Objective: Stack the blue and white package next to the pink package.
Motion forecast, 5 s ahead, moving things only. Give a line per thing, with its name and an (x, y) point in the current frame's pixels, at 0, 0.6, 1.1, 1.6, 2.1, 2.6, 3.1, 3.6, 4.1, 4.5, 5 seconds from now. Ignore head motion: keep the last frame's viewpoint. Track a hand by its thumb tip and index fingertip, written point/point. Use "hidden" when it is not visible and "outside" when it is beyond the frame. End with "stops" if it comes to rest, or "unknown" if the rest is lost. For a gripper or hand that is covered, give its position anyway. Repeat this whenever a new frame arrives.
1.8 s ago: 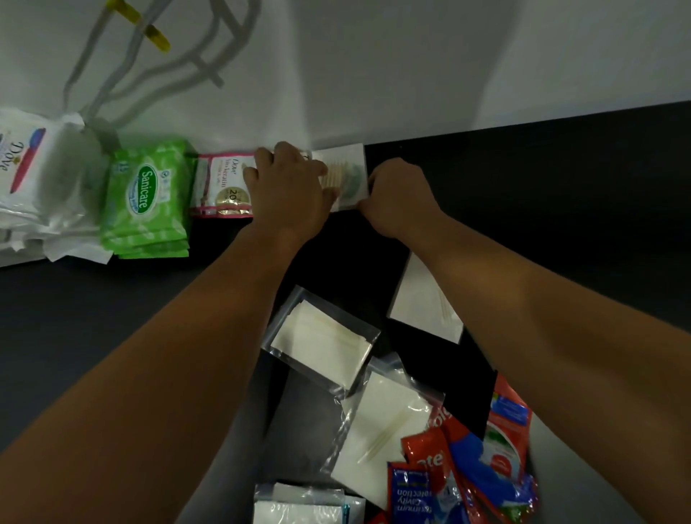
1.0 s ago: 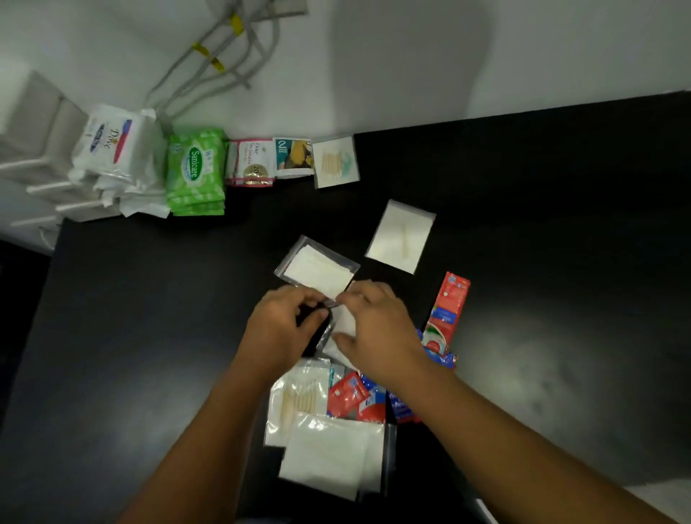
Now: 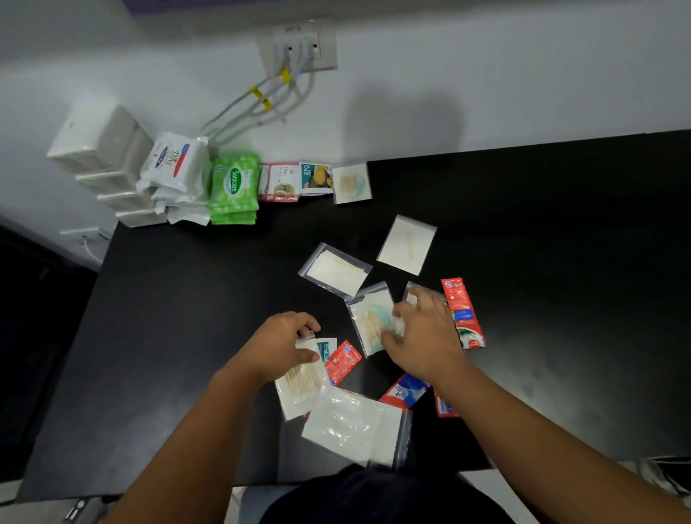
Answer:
clear packet of swabs and green floss picks: (374, 320) (368, 317) (361, 245) (352, 179) stops
blue and white Cream Silk sachet: (325, 349) (325, 349) (325, 349) (325, 349) (325, 349) (325, 349) (315, 347) (311, 307) (287, 251) (309, 203) (321, 175)
clear packet of cotton swabs: (301, 382) (299, 384) (299, 384) (299, 384) (299, 384) (299, 384) (304, 381) (280, 353) (279, 362) stops
clear packet of tissue and toothpicks: (419, 299) (409, 314) stops
left hand: (316, 356)/(320, 327) (356, 314)/(346, 301) (348, 249)/(339, 246) (354, 191)/(339, 171) (356, 197)/(342, 177) (326, 254)/(324, 247) (300, 372)/(292, 327) (254, 351)/(252, 314) (281, 263)/(284, 267) (299, 210)/(297, 213) (310, 172)/(301, 167)
right hand: (384, 329)/(393, 310) (376, 312)/(378, 305) (373, 251)/(376, 250) (369, 188)/(366, 177) (366, 192)/(366, 192) (331, 252)/(332, 238) (321, 348)/(314, 326) (327, 301)/(328, 301) (299, 259)/(296, 259) (324, 215)/(317, 208) (335, 180)/(333, 173)

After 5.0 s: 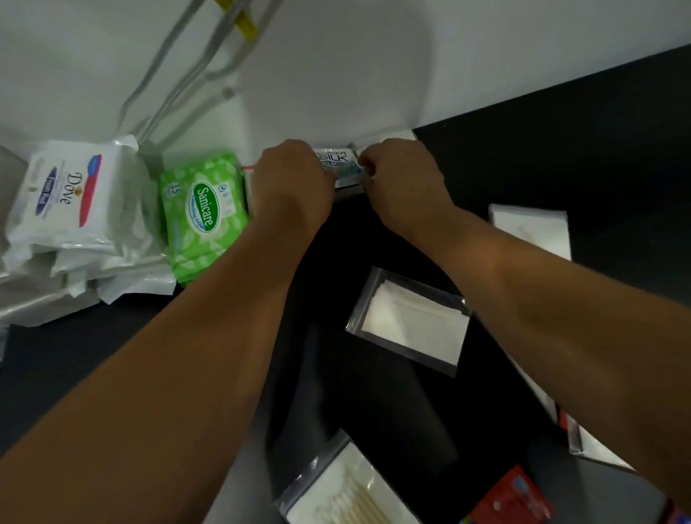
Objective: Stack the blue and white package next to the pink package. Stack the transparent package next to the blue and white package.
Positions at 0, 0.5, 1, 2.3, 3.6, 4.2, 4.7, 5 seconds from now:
clear packet of cotton swabs: (351, 497) (351, 497) (351, 497) (350, 478) (460, 153) (465, 147) stops
clear packet of tissue and toothpicks: (411, 322) (411, 322) (411, 322) (411, 322) (411, 322) (411, 322) (405, 316) (403, 309)
long red Colgate sachet: (510, 501) (510, 501) (510, 501) (439, 515) (451, 520) stops
left hand: (328, 163)/(308, 158) (340, 172)/(323, 179) (419, 352)/(411, 421) outside (468, 178)/(444, 164) (467, 174)/(441, 158) (433, 335)/(355, 295) (426, 330)/(384, 317)
right hand: (374, 168)/(364, 159) (377, 168)/(374, 171) (474, 360)/(504, 383) outside/(495, 479) (499, 177)/(490, 152) (500, 167)/(495, 144) (433, 337)/(431, 292) (437, 327)/(422, 281)

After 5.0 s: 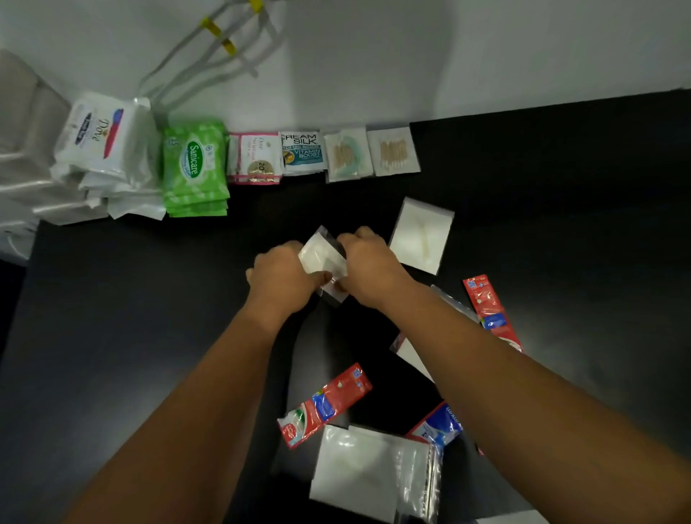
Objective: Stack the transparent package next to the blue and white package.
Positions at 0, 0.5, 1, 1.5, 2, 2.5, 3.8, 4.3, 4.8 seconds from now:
clear packet of tissue and toothpicks: (324, 259) (367, 184) (393, 149) (402, 146) (403, 144) (403, 144) hidden hidden hidden
clear packet of tissue and toothpicks: (421, 236) (421, 236) (421, 236) (421, 236) (425, 234) (429, 218) (405, 160) (397, 138) (401, 142)
left hand: (332, 274)/(308, 262) (340, 165)/(336, 142) (393, 140)/(377, 117) (401, 133)/(390, 115) (409, 240)/(388, 211) (409, 226)/(411, 231) (395, 173)/(383, 177) (394, 146)/(368, 120) (393, 175)/(382, 166)
right hand: (342, 274)/(341, 242) (396, 190)/(389, 191) (414, 153)/(413, 161) (418, 152)/(429, 141) (444, 230)/(454, 222) (442, 230)/(444, 229) (436, 217)/(438, 222) (416, 152)/(416, 153) (423, 174)/(429, 166)

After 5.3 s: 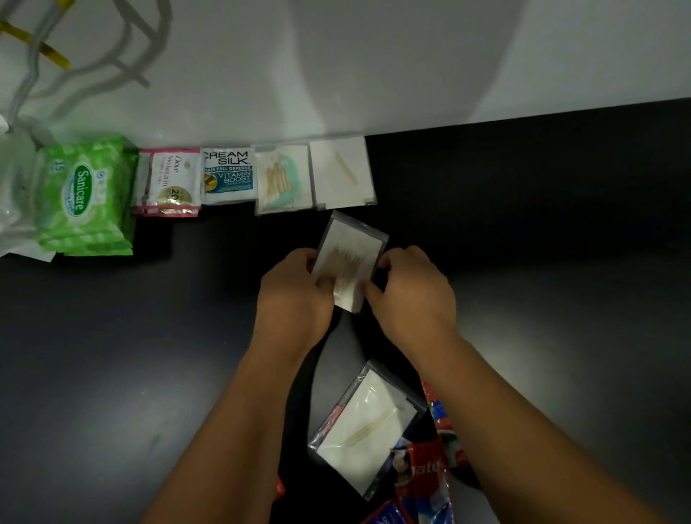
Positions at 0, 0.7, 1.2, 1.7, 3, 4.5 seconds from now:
clear packet of cotton swabs: (349, 259) (340, 165) (339, 171) (343, 182) (343, 182) hidden
clear packet of tissue and toothpicks: (366, 430) (366, 430) (366, 430) (366, 430) (357, 402) (340, 175)
left hand: (325, 273)/(321, 253) (319, 171)/(308, 166) (320, 167)/(309, 153) (331, 272)/(324, 259) (352, 401)/(335, 410) (315, 189)/(306, 166)
right hand: (363, 279)/(382, 266) (376, 187)/(367, 192) (363, 175)/(371, 178) (363, 297)/(364, 268) (373, 378)/(374, 342) (355, 211)/(374, 187)

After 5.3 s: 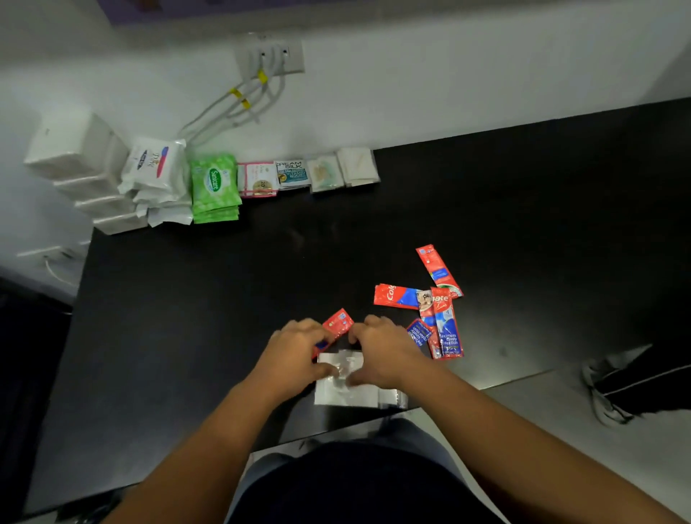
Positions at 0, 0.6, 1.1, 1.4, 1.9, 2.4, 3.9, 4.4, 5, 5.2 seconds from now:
clear packet of tissue and toothpicks: (348, 380) (334, 364) (339, 257) (355, 212) (359, 164) stops
clear packet of tissue and toothpicks: (391, 397) (391, 397) (391, 397) (391, 397) (391, 397) (391, 397) (356, 351) (353, 312) (361, 209) (365, 177)
left hand: (337, 370)/(334, 337) (322, 365)/(326, 345) (327, 277)/(326, 272) (340, 227)/(331, 217) (352, 175)/(348, 164) (351, 180)/(346, 165) (357, 355)/(350, 320) (344, 303)/(342, 305) (345, 216)/(343, 208) (350, 182)/(347, 176)
right hand: (346, 379)/(352, 339) (346, 378)/(339, 325) (344, 276)/(341, 272) (367, 224)/(362, 221) (379, 178)/(369, 174) (376, 177)/(373, 178) (361, 343)/(355, 316) (356, 296)/(354, 283) (371, 217)/(369, 220) (383, 192)/(381, 183)

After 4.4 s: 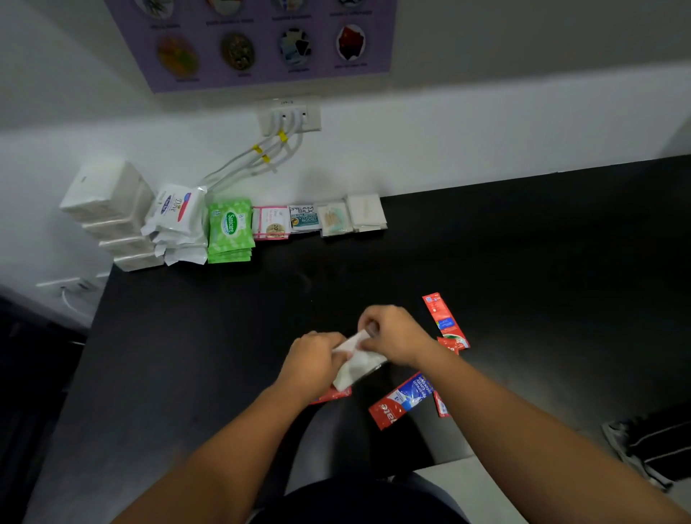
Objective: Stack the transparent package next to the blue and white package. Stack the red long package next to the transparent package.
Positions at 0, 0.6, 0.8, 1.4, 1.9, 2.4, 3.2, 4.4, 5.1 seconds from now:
clear packet of tissue and toothpicks: (357, 361) (367, 260) (371, 229) (366, 208) stops
long red Colgate sachet: (331, 394) (331, 394) (331, 394) (331, 394) (331, 394) (331, 394) (316, 383) (337, 363) (334, 371)
long red Colgate sachet: (408, 345) (408, 345) (408, 345) (408, 345) (408, 345) (408, 345) (408, 345) (397, 333) (340, 363)
left hand: (349, 352)/(346, 354) (353, 264)/(351, 256) (359, 232)/(356, 225) (366, 217)/(358, 205) (368, 210)/(352, 206) (326, 285)/(326, 277) (307, 387)/(303, 390) (331, 351)/(328, 350) (336, 361)/(331, 365)
right hand: (361, 345)/(360, 332) (378, 266)/(376, 269) (390, 241)/(389, 233) (381, 223)/(378, 224) (382, 220)/(381, 222) (344, 299)/(339, 293) (326, 377)/(321, 371) (402, 329)/(403, 330) (349, 353)/(344, 344)

